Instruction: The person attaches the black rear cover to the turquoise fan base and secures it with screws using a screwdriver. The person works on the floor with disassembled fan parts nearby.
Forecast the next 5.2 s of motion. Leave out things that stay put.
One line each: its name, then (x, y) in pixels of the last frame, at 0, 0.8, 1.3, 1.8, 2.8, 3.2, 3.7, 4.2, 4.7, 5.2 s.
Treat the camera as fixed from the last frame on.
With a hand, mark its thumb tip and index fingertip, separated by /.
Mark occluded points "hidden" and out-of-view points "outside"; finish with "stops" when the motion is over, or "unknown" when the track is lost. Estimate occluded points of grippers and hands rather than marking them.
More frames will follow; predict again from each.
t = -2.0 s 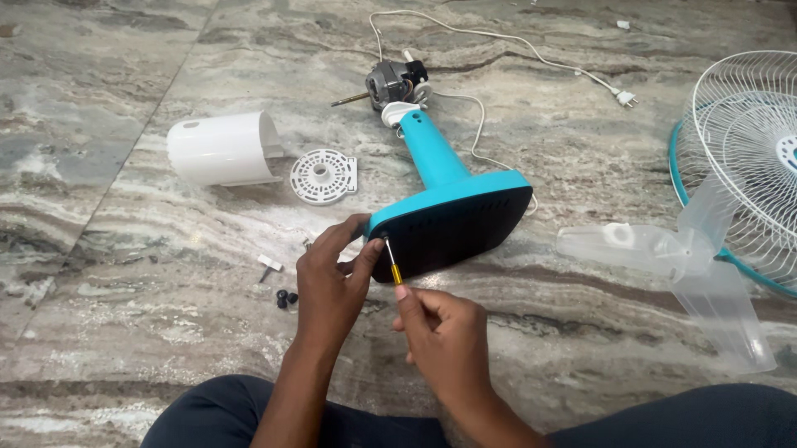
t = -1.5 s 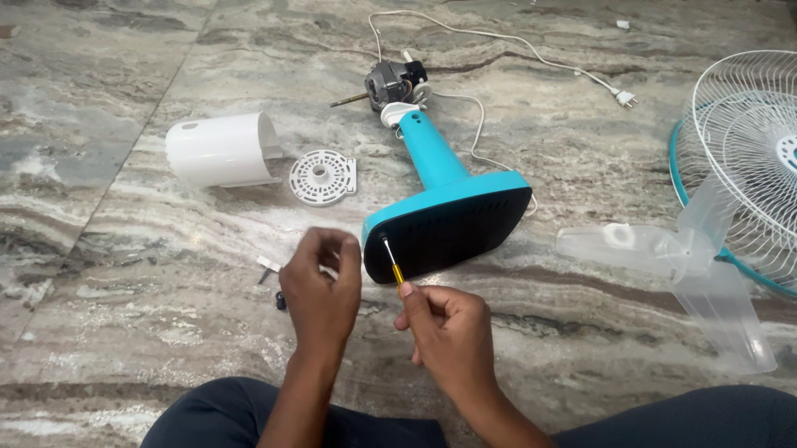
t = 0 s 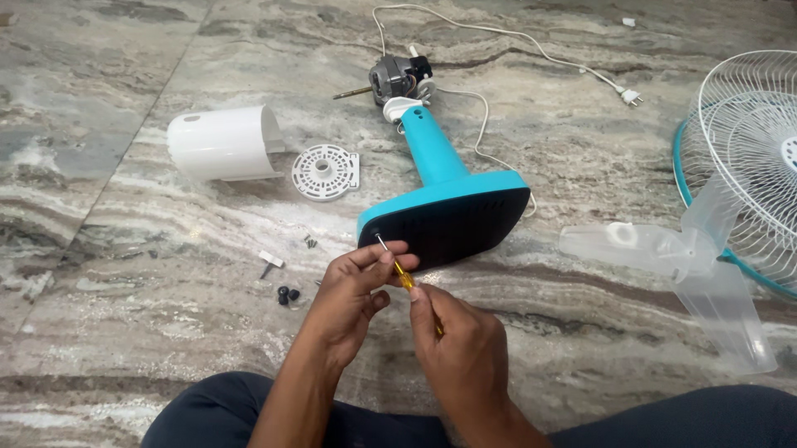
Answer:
turquoise fan base with black cover: (442, 210) (442, 210) (444, 208) (448, 206) (452, 204) stops
black rubber foot: (375, 234) (375, 234) (375, 229) (385, 231) (387, 232) (390, 232) stops
left hand: (395, 255)/(405, 250) (355, 234)/(344, 208) (374, 234)/(361, 223) (382, 237)/(375, 210) (385, 238)/(375, 207) (386, 239)/(377, 209) stops
right hand: (415, 294)/(417, 289) (414, 295)/(422, 287) (402, 299)/(419, 273) (405, 297)/(418, 276) (408, 290)/(419, 271) (419, 279)/(403, 292) (410, 288)/(424, 284) (430, 273)/(423, 286) (409, 293)/(421, 280) (408, 292)/(419, 271)

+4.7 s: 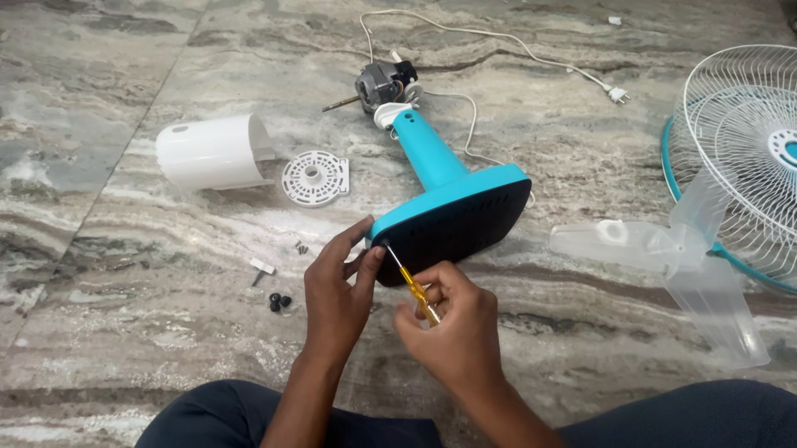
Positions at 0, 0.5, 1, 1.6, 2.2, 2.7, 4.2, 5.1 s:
right hand: (403, 299)/(414, 286) (401, 298)/(412, 277) (423, 282)/(405, 290) (409, 296)/(419, 275) (430, 279)/(411, 289) (419, 302)/(424, 283) (405, 302)/(418, 280) (410, 293)/(418, 278)

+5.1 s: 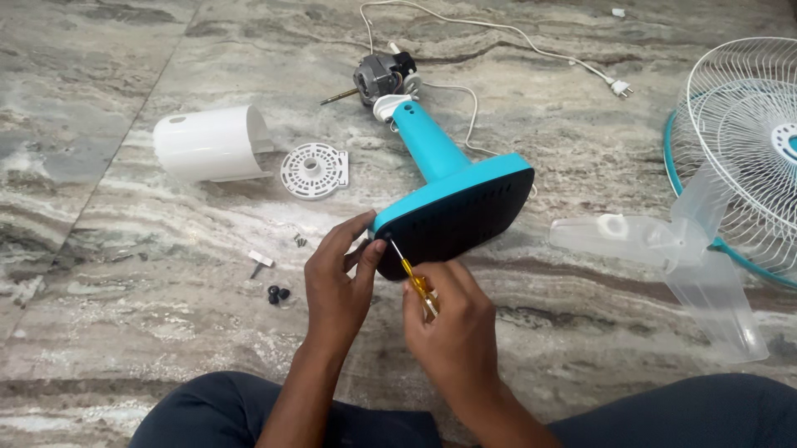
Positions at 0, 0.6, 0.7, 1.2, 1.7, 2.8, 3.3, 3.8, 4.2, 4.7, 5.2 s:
yellow-handled screwdriver: (416, 280) (413, 276) (417, 281) (420, 278) (408, 269) (407, 270) (446, 274) (418, 247) (416, 246) (419, 247) (422, 249)
right hand: (407, 285)/(416, 271) (418, 272)/(405, 282) (423, 268)/(407, 282) (417, 285)/(424, 264) (413, 276)/(402, 285) (414, 273)/(409, 280) (410, 283)/(417, 289) (382, 246)/(408, 234) (386, 237)/(402, 235) (392, 240)/(409, 233) (392, 244)/(408, 237)

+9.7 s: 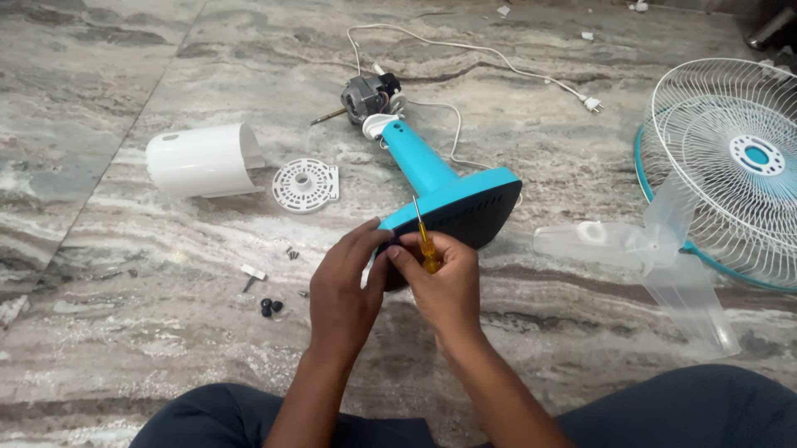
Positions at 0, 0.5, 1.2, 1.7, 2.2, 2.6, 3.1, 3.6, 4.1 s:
yellow-handled screwdriver: (426, 245) (422, 260) (431, 278) (428, 280) (427, 277) (426, 278) (425, 278) (420, 278) (416, 273)
black rubber foot: (390, 237) (379, 236) (364, 235) (375, 238) stops
left hand: (386, 252)/(383, 228) (384, 257)/(388, 238) (363, 243)/(356, 242) (375, 243)/(376, 223) stops
right hand: (393, 246)/(399, 242) (410, 263)/(402, 249) (434, 287)/(434, 274) (430, 288)/(428, 277) (431, 287)/(426, 279) (425, 290)/(423, 279) (424, 289)/(424, 279) (419, 291)/(426, 269) (417, 289)/(416, 272)

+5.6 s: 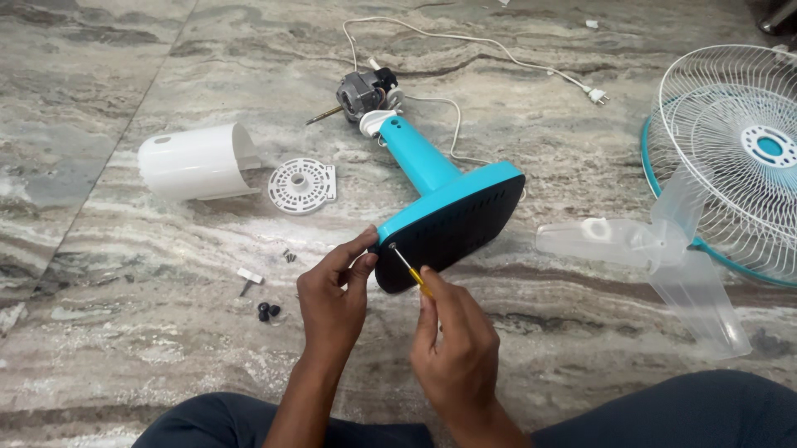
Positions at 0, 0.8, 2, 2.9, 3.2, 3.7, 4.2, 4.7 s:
yellow-handled screwdriver: (422, 285) (423, 289) (423, 258) (431, 246) (430, 257) (429, 290) stops
left hand: (374, 254)/(373, 233) (373, 254)/(372, 233) (388, 266)/(389, 248) stops
right hand: (427, 299)/(429, 272) (419, 296)/(426, 275) (403, 258)/(401, 247) (429, 257)/(422, 243) (430, 268)/(429, 245) (429, 301)/(431, 295) (430, 298)/(434, 288) (430, 301)/(433, 289)

